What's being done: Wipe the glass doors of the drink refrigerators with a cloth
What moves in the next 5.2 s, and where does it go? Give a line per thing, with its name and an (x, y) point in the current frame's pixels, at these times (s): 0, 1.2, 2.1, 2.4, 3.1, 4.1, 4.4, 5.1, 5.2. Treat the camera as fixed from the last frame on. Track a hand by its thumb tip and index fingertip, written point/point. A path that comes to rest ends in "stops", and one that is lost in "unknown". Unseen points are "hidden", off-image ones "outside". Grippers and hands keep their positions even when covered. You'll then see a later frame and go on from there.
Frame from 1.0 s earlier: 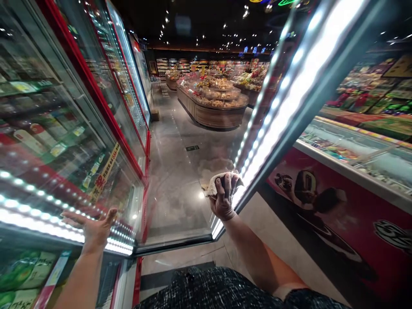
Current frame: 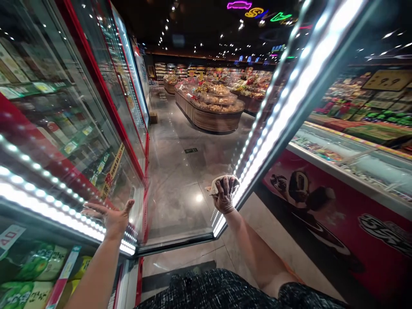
beige cleaning cloth: (223, 185) (205, 181) (193, 185) (192, 182) (176, 191) (159, 194) (155, 189) (139, 202) (136, 201)
glass refrigerator door with LED strips: (183, 133) (165, 133) (163, 138) (159, 134) (153, 135) (148, 135) stops
left hand: (138, 197)/(90, 203) (138, 197)/(108, 188) (144, 199)/(108, 187) (140, 202)/(106, 191) (130, 206)/(107, 197) (121, 210)/(107, 197) (118, 210)/(87, 204) (118, 210)/(85, 211) (118, 210)/(87, 213)
right hand: (215, 191)/(215, 179) (197, 190)/(196, 178) (188, 193)/(180, 186) (186, 192)/(179, 184) (171, 198)/(162, 192) (156, 200)/(145, 195) (152, 200)/(140, 192) (137, 210)/(122, 206) (134, 209)/(118, 204)

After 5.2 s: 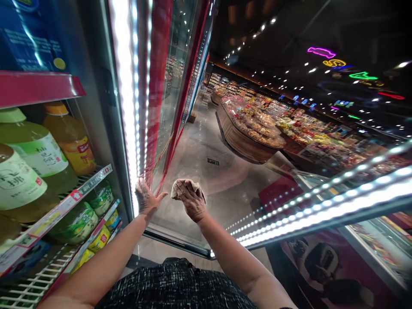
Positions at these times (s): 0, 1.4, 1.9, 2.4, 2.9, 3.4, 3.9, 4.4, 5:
beige cleaning cloth: (187, 191) (168, 186) (160, 182) (160, 180) (157, 179) (152, 181) (155, 177) (166, 184) (180, 186)
glass refrigerator door with LED strips: (220, 139) (221, 143) (223, 143) (221, 146) (219, 146) (219, 143) (224, 144) (227, 143) (232, 142)
left hand: (166, 189)/(143, 178) (163, 196)/(142, 185) (159, 193)/(143, 182) (135, 159)/(140, 146) (148, 152)/(153, 137) (150, 153)/(152, 136) (150, 152)/(151, 136) (152, 153)/(151, 135) (159, 162)/(148, 132)
right hand: (183, 197)/(175, 186) (160, 194)/(149, 188) (153, 190)/(145, 184) (151, 190)/(146, 186) (145, 188)/(139, 181) (139, 189)/(136, 185) (144, 184)/(138, 177) (153, 191)/(148, 182) (173, 191)/(165, 179)

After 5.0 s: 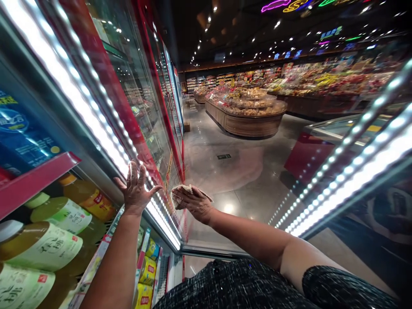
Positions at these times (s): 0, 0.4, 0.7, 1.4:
beige cleaning cloth: (189, 197) (201, 199) (204, 195) (224, 201)
glass refrigerator door with LED strips: (216, 137) (217, 135) (220, 136) (225, 140)
right hand: (185, 203)/(173, 196) (196, 204)/(186, 197) (202, 202)/(190, 194) (219, 206)/(209, 198)

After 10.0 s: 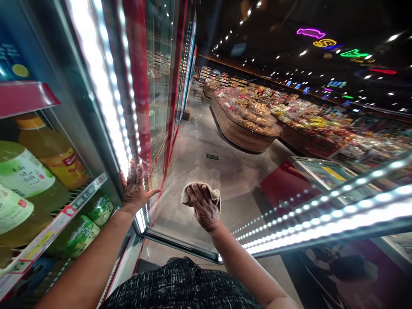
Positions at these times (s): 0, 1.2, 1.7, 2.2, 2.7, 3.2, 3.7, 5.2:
beige cleaning cloth: (200, 195) (182, 183) (173, 180) (168, 178) (162, 178) (153, 179) (147, 180) (175, 186)
glass refrigerator door with LED strips: (219, 142) (213, 140) (214, 137) (217, 140) (221, 140) (219, 140) (218, 141) (236, 141)
left hand: (161, 187)/(137, 163) (155, 188)/(142, 166) (153, 187)/(139, 169) (153, 188)/(136, 173) (127, 165)/(128, 148) (128, 149)/(134, 134) (127, 149)/(135, 133) (153, 160)/(125, 128)
right hand: (196, 201)/(187, 189) (179, 192)/(169, 178) (170, 188)/(158, 175) (166, 186)/(153, 173) (154, 186)/(144, 174) (144, 187)/(133, 176) (137, 189)/(128, 181) (170, 193)/(157, 178)

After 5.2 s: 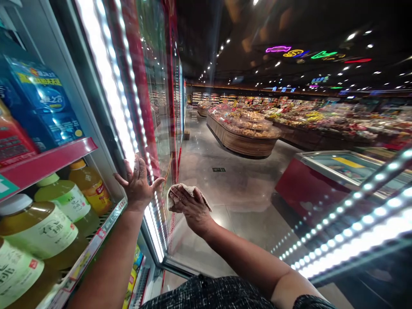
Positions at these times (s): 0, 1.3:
beige cleaning cloth: (186, 198) (223, 205)
glass refrigerator door with LED strips: (229, 150) (237, 152)
left hand: (164, 178)/(141, 157) (174, 184)/(153, 161)
right hand: (182, 205)/(170, 194) (213, 209)/(206, 197)

